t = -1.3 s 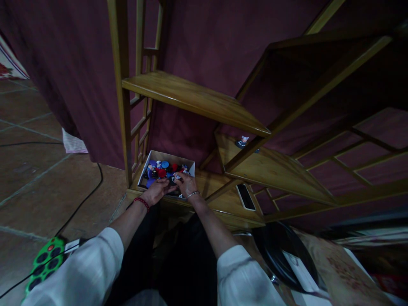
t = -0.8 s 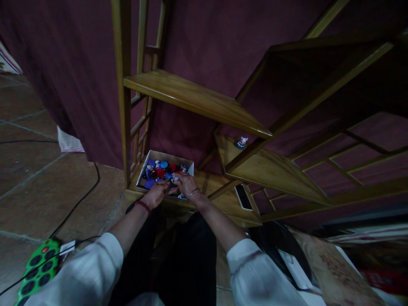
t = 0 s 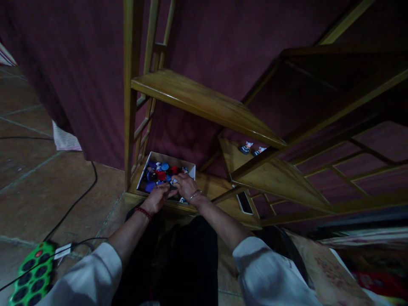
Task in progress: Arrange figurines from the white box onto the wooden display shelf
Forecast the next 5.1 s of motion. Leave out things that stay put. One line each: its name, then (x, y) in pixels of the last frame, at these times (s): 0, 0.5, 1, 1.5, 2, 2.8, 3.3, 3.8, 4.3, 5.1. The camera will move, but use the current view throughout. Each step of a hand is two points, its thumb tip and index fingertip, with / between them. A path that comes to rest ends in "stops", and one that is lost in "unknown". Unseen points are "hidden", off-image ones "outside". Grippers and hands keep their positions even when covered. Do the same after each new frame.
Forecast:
left hand: (172, 188)/(169, 188) (170, 187)/(168, 187) (171, 188)/(168, 187) (171, 188)/(171, 182) (171, 189)/(172, 182) (171, 188)/(170, 185) (173, 191)/(172, 189) (174, 192)/(173, 191) (174, 192)/(173, 191) (176, 196)/(175, 194)
right hand: (174, 184)/(172, 181) (173, 183)/(170, 179) (174, 184)/(170, 180) (175, 184)/(171, 179) (175, 184)/(173, 180) (176, 184)/(173, 179) (176, 187)/(173, 182) (177, 188)/(174, 185) (177, 188)/(173, 183) (179, 192)/(177, 179)

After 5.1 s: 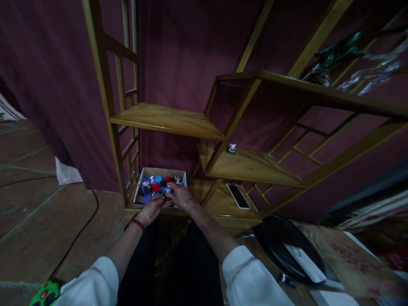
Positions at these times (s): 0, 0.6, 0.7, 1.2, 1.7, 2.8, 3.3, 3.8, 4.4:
small white figurine on a dark round base: (168, 192) (178, 195) (181, 194) (204, 199) (232, 194) (260, 175) (262, 164) (257, 158) (256, 154)
left hand: (166, 199)/(164, 197) (176, 200)/(176, 194) (180, 201)/(180, 193) (206, 207)/(204, 198) (235, 201)/(228, 193) (255, 178)/(259, 174) (254, 171)/(259, 164) (258, 169)/(255, 160) (259, 167)/(256, 159)
right hand: (169, 195)/(166, 185) (180, 197)/(177, 193) (184, 197)/(180, 193) (209, 202)/(208, 196) (235, 199)/(231, 192) (260, 183)/(257, 174) (259, 171)/(259, 163) (255, 164)/(255, 157) (253, 159)/(255, 152)

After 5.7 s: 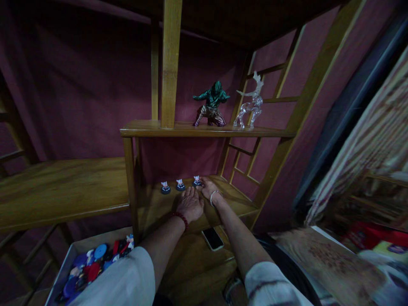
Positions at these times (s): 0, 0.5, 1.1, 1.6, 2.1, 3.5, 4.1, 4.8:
left hand: (203, 199)/(196, 191) (202, 199)/(196, 190) (201, 205)/(196, 196) (190, 204)/(186, 196) (189, 201)/(184, 190) stops

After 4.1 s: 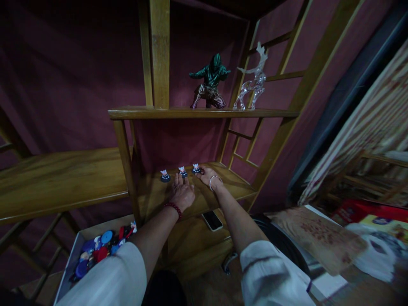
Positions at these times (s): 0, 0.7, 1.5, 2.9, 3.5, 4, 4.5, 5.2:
left hand: (192, 186)/(186, 178) (192, 186)/(185, 178) (192, 186)/(186, 178) (192, 188)/(185, 181) (190, 193)/(187, 188) (190, 211)/(190, 200) (172, 261)/(182, 230) (121, 296)/(133, 268)
right hand: (196, 174)/(196, 168) (196, 173)/(197, 166) (196, 174)/(196, 165) (197, 174)/(199, 164) (200, 175)/(202, 169) (199, 186)/(198, 183) (186, 222)/(179, 211) (126, 292)/(119, 267)

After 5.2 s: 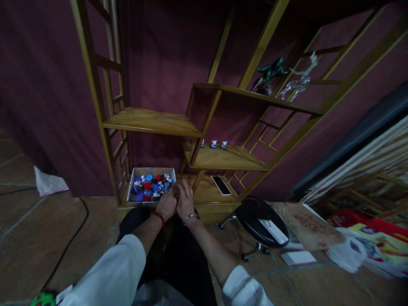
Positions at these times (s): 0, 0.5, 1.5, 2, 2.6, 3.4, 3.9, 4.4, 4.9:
left hand: (177, 198)/(182, 189) (154, 207)/(157, 200) (155, 200)/(157, 194) (154, 198)/(155, 190) (150, 196)/(151, 191) (153, 198)/(155, 191) (153, 196)/(154, 189) (152, 193)/(155, 189) (153, 191)/(154, 184)
right hand: (181, 197)/(178, 184) (161, 204)/(158, 199) (161, 197)/(160, 193) (163, 193)/(161, 190) (165, 194)/(164, 192) (163, 191)/(161, 192) (162, 188)/(160, 188) unknown

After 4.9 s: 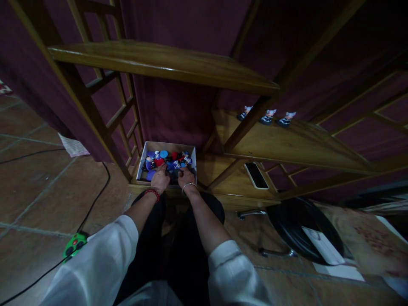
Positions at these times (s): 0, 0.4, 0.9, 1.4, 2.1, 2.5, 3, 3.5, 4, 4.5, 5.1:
left hand: (167, 173)/(168, 165) (165, 173)/(162, 163) (167, 174)/(169, 166) (170, 175)/(172, 170) (167, 176)/(172, 172) (169, 176)/(172, 170) (166, 173)/(166, 168) stops

